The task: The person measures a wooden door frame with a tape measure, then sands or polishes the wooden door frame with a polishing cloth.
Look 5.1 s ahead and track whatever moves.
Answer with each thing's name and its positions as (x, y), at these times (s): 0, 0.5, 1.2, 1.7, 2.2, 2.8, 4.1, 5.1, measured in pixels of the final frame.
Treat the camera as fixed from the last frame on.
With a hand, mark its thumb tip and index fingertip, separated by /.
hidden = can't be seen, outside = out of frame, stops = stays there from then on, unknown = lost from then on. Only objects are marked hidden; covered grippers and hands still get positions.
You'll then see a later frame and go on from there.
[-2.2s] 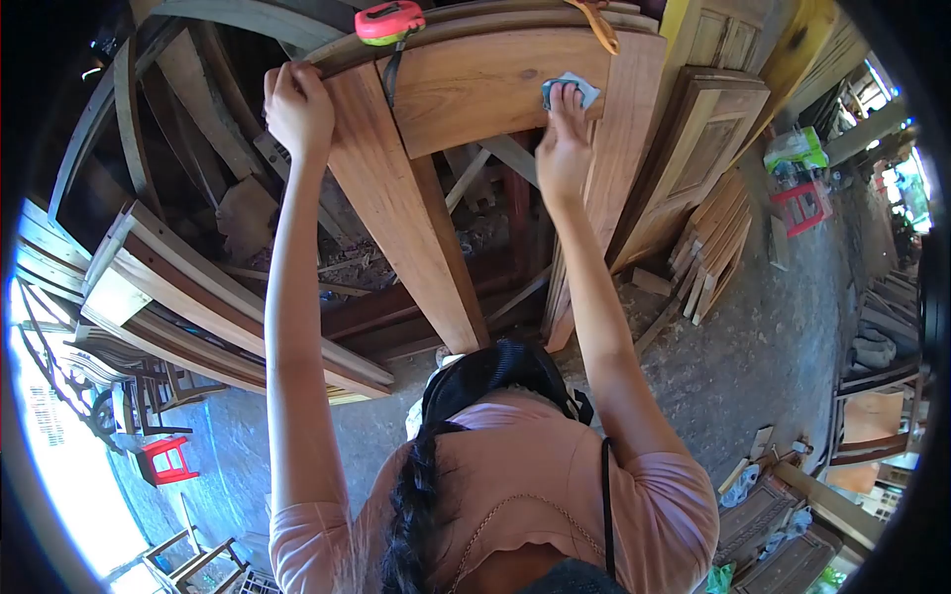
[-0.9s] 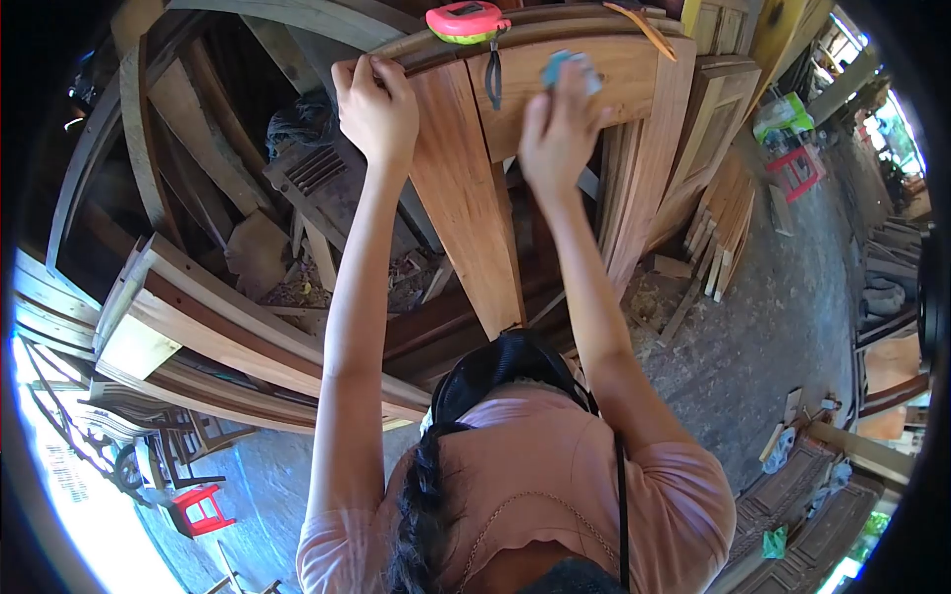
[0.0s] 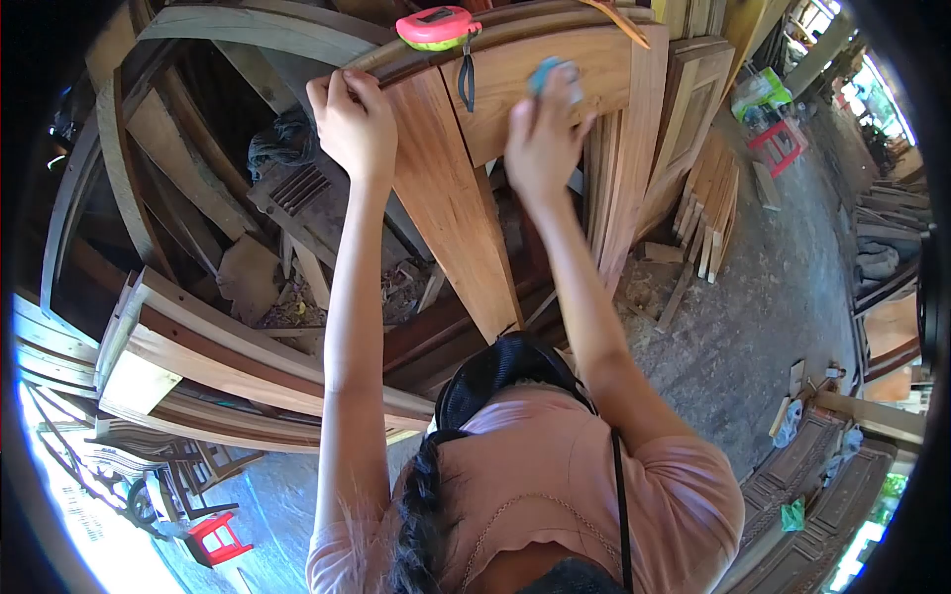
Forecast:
small blue-gray sanding cloth: (556, 80) (587, 77) (604, 85) (599, 97) (576, 109) (453, 181) (449, 166) (433, 196)
left hand: (354, 71)/(367, 84) (354, 73)/(369, 85) (354, 73)/(367, 85) (354, 73)/(368, 85) (355, 73)/(367, 84) (356, 73)/(363, 84) (487, 193)/(463, 161) (456, 193)/(439, 180)
right hand: (523, 104)/(561, 73) (564, 95)/(593, 70) (568, 96)/(609, 87) (556, 105)/(601, 100) (562, 108)/(604, 106) (425, 212)/(474, 160) (608, 163)/(617, 121) (628, 125)/(633, 95)

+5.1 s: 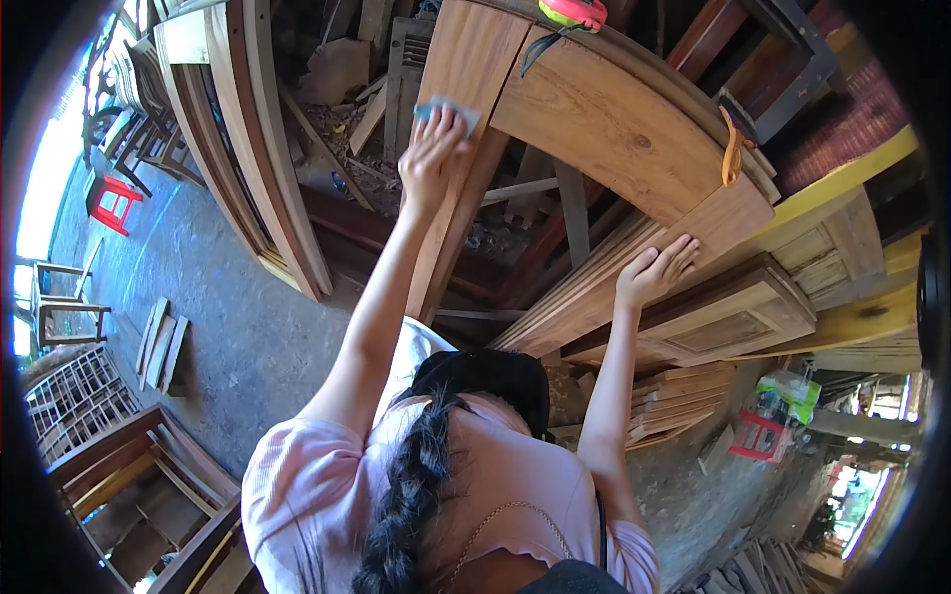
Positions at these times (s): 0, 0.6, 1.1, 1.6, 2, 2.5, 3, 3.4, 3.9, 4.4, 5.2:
small blue-gray sanding cloth: (447, 116) (428, 169) (426, 142) (425, 101) (449, 53) (440, 86) (462, 76) (431, 185) (414, 240) (414, 262) (417, 235)
left hand: (465, 131)/(464, 111) (449, 168)/(436, 155) (460, 151)/(441, 136) (466, 132)/(439, 102) (486, 98)/(471, 60) (482, 137)/(467, 88) (491, 130)/(492, 85) (473, 200)/(454, 167) (436, 238)/(416, 220) (433, 255)/(418, 243) (433, 239)/(413, 230)

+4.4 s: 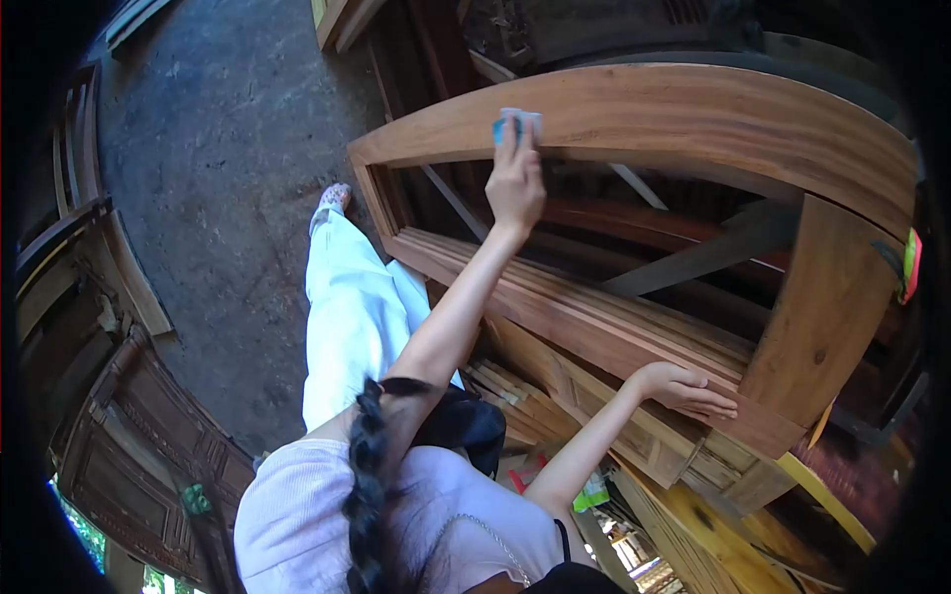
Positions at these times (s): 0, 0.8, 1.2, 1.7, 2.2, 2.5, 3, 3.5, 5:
small blue-gray sanding cloth: (517, 128) (569, 115) (562, 107) (655, 98) (754, 87) (693, 78) (767, 114) (782, 121) (397, 149)
left hand: (548, 149)/(545, 116) (584, 142)/(567, 104) (582, 125)/(560, 87) (681, 144)/(668, 91) (758, 149)/(756, 87) (698, 132)/(713, 87) (741, 165)/(781, 149) (761, 170)/(792, 145) (405, 135)/(401, 139)

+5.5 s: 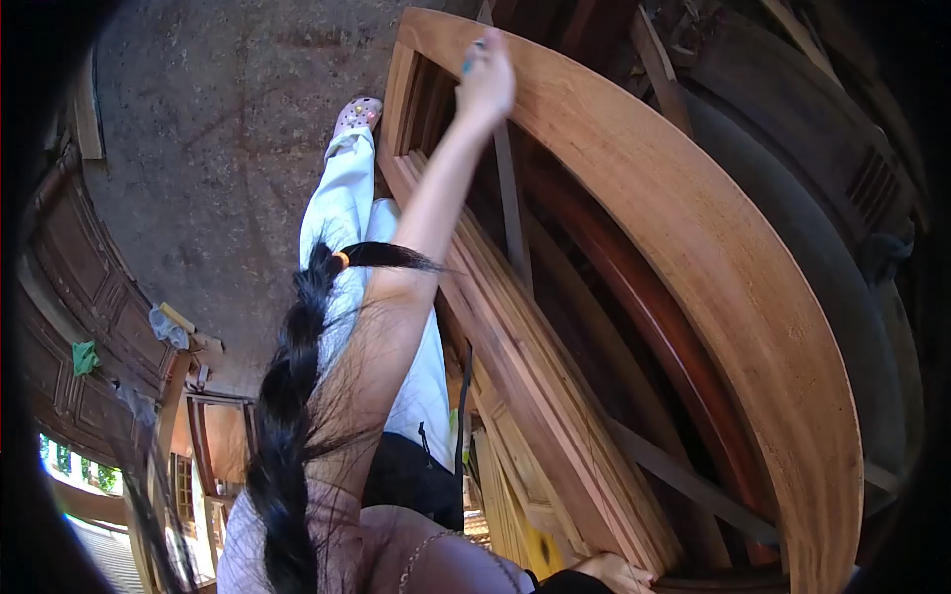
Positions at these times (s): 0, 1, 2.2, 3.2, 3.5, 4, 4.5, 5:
small blue-gray sanding cloth: (477, 56) (644, 125) hidden outside outside outside outside outside
left hand: (497, 34)/(484, 46) (707, 147)/(643, 95) unknown

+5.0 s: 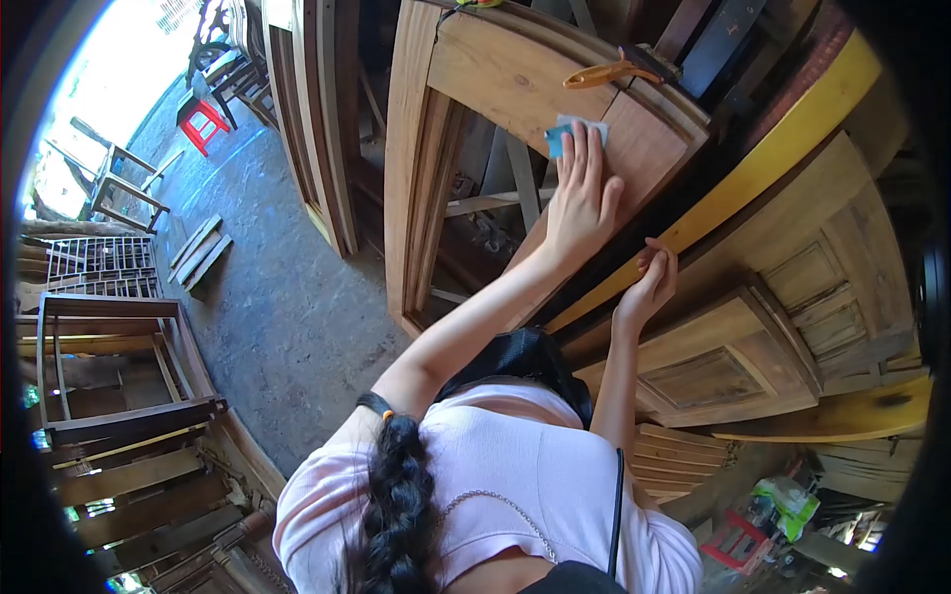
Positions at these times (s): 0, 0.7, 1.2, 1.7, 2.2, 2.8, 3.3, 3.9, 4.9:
small blue-gray sanding cloth: (575, 137) (500, 61) (553, 133) (479, 48) (470, 54) (585, 144) (590, 155) (599, 169) (623, 151)
left hand: (601, 158)/(575, 113) (530, 76)/(507, 47) (576, 177)/(568, 132) (516, 67)/(497, 39) (506, 61)/(483, 40) (606, 169)/(592, 126) (606, 178)/(592, 134) (591, 216)/(611, 183) (493, 258)/(511, 252)
right hand: (664, 254)/(647, 241) (632, 215)/(626, 218) (521, 319)/(512, 313) (530, 341)/(522, 327) (624, 235)/(642, 210) (636, 246)/(641, 219) (652, 264)/(655, 239) (598, 223)/(607, 186) (579, 194)/(587, 150)

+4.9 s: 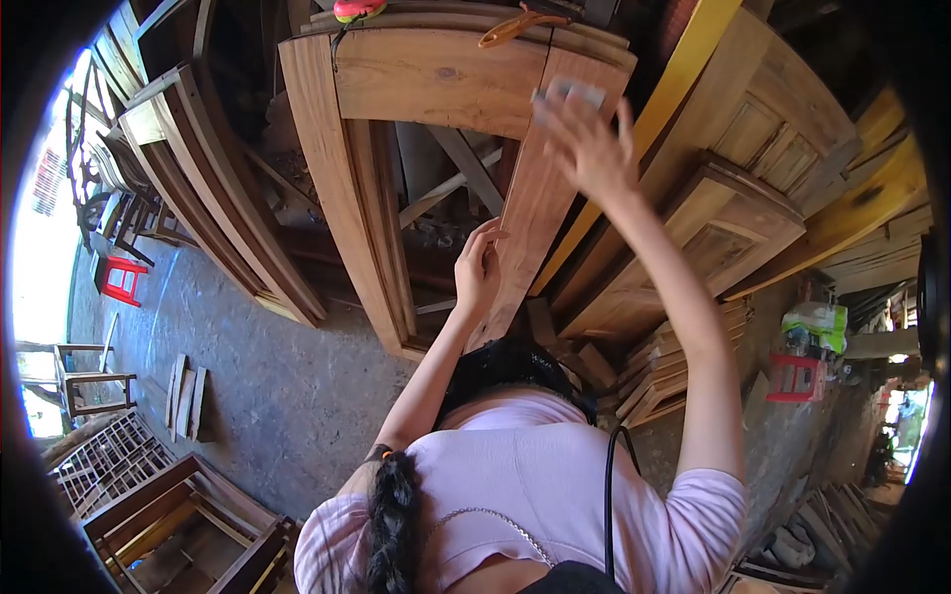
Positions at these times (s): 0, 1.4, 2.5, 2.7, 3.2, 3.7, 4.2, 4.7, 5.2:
small blue-gray sanding cloth: (568, 99) (565, 159) (571, 94) (542, 141) (540, 144) (541, 146) (576, 120) (587, 113) (602, 91)
left hand: (489, 250)/(505, 236) (486, 259)/(497, 240) (503, 275)/(506, 245) (507, 277)/(506, 248) (507, 279)/(507, 250) stops
right hand: (543, 155)/(537, 112) (566, 200)/(550, 168) (544, 154)/(547, 105) (541, 174)/(529, 129) (545, 188)/(532, 144) (556, 179)/(543, 147) (557, 177)/(562, 137) (539, 150)/(588, 122) (553, 126)/(602, 98)

